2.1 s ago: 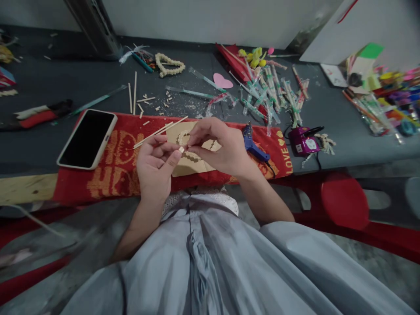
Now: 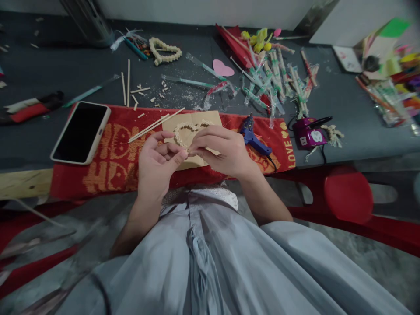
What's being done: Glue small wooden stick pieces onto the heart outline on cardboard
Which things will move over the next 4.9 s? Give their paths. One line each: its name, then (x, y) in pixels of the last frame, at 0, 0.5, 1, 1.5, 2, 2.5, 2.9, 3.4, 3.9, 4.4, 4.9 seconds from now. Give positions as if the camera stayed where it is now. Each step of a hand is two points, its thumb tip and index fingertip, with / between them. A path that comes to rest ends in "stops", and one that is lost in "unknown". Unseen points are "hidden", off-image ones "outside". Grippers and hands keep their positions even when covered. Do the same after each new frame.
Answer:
small cluster of wooden stick pieces: (187, 151) (190, 151) (191, 150) (192, 151) (188, 152) (196, 153) (202, 156) (204, 156) (205, 153) (207, 151) (211, 150)
left hand: (191, 151)/(171, 136) (192, 154)/(175, 134) (191, 151)/(174, 136) (194, 150)/(174, 136) (195, 154)/(180, 143) (198, 155)/(195, 155) (208, 156)/(197, 157) (211, 156)/(199, 159) (207, 154)/(198, 157) (210, 151)/(201, 153) (215, 150)/(204, 153)
right hand: (192, 149)/(190, 153) (190, 156)/(186, 154) (190, 154)/(189, 150) (193, 151)/(192, 148) (202, 144)/(202, 143) (200, 154)/(199, 150) (202, 158)/(201, 156) (206, 158)/(204, 157) (215, 156)/(211, 146) (247, 145)/(253, 135) unknown

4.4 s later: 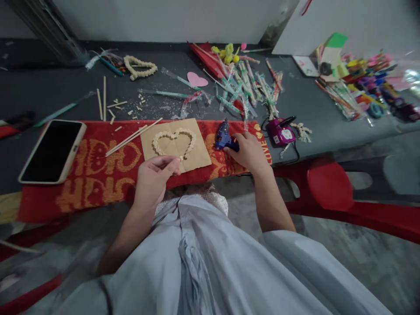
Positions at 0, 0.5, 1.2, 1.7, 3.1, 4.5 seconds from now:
blue hot glue gun: (225, 139) (225, 144) (224, 156) (225, 158) (233, 137) (231, 141)
small cluster of wooden stick pieces: (181, 158) (185, 158) (178, 155) (177, 157) (172, 153) (129, 154)
left hand: (183, 159)/(176, 161) (187, 157)/(180, 161) (182, 154)/(173, 159) (181, 157)/(174, 159) (175, 155)/(169, 156) (127, 154)/(131, 158)

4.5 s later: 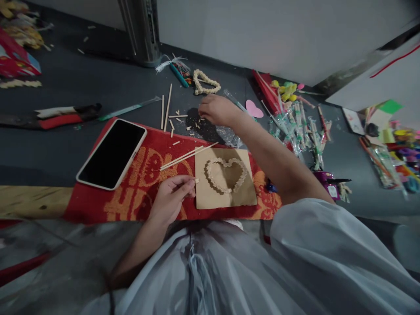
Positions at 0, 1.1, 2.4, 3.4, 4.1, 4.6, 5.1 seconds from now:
small cluster of wooden stick pieces: (197, 180) (228, 191) (268, 222) (265, 220) (276, 239) (277, 240) (273, 233)
left hand: (200, 183)/(193, 182) (229, 195)/(222, 188) (276, 228)/(255, 212) (272, 224)/(251, 215) (291, 249)/(263, 232) (289, 246)/(264, 233) (283, 235)/(259, 228)
right hand: (202, 115)/(201, 117) (236, 180)/(234, 174) (278, 224)/(277, 223) (274, 223)/(268, 218) (281, 246)/(269, 236) (285, 250)/(269, 234) (282, 241)/(275, 237)

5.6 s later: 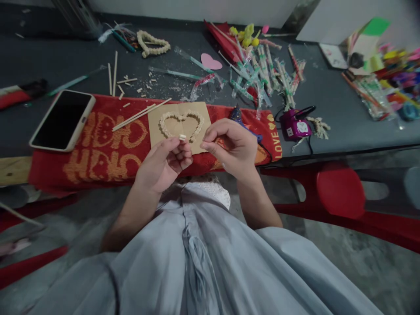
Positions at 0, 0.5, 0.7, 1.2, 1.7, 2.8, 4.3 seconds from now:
small cluster of wooden stick pieces: (183, 137) (187, 141) (190, 142) (195, 150) (195, 151) (193, 150) (190, 152)
left hand: (184, 134)/(182, 143) (186, 142)/(182, 141) (188, 144)/(186, 142) (193, 152)/(192, 150) (193, 154)/(191, 153) (190, 157)/(184, 150) (196, 151)/(185, 150)
right hand: (197, 149)/(206, 145) (205, 145)/(205, 149) (204, 148)/(202, 150) (197, 150)/(196, 152) (196, 156)/(195, 154) (194, 153)/(193, 151) (196, 151)/(195, 153)

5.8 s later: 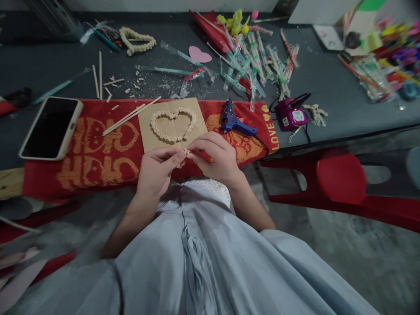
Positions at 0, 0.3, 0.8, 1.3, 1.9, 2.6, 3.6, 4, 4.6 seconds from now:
blue hot glue gun: (235, 122) (235, 122) (235, 122) (235, 122) (233, 119) (261, 88) (222, 135) stops
small cluster of wooden stick pieces: (186, 152) (186, 153) (185, 149) (188, 149) (189, 151) (183, 145) (175, 140) stops
left hand: (191, 153)/(182, 155) (190, 153)/(181, 156) (191, 150)/(181, 152) (191, 151)/(182, 151) (193, 153)/(184, 153) (187, 147)/(179, 151) (178, 137)/(169, 151) (177, 137)/(167, 152) (177, 138)/(169, 149)
right hand: (188, 154)/(185, 152) (189, 155)/(184, 153) (238, 135)/(237, 140) (242, 148)/(249, 153) (234, 131)/(239, 117) (252, 105)/(257, 117) (224, 155)/(225, 161) stops

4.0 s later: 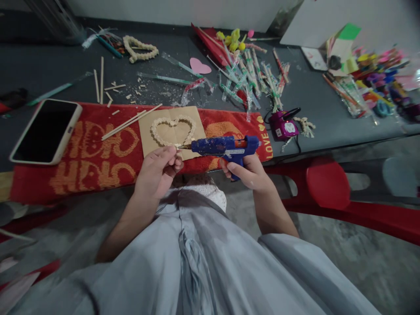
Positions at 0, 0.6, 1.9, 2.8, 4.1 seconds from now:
blue hot glue gun: (226, 149) (227, 149) (239, 126) hidden hidden
small cluster of wooden stick pieces: (177, 148) (177, 148) (174, 146) (141, 143) (128, 135)
left hand: (180, 146)/(170, 160) (180, 146)/(172, 157) (177, 147)/(176, 150) (140, 140)/(141, 154) (126, 134)/(129, 138)
right hand: (225, 165)/(225, 170) (225, 165)/(226, 170) (236, 136)/(239, 127) (164, 91)/(167, 94) (147, 103)/(138, 103)

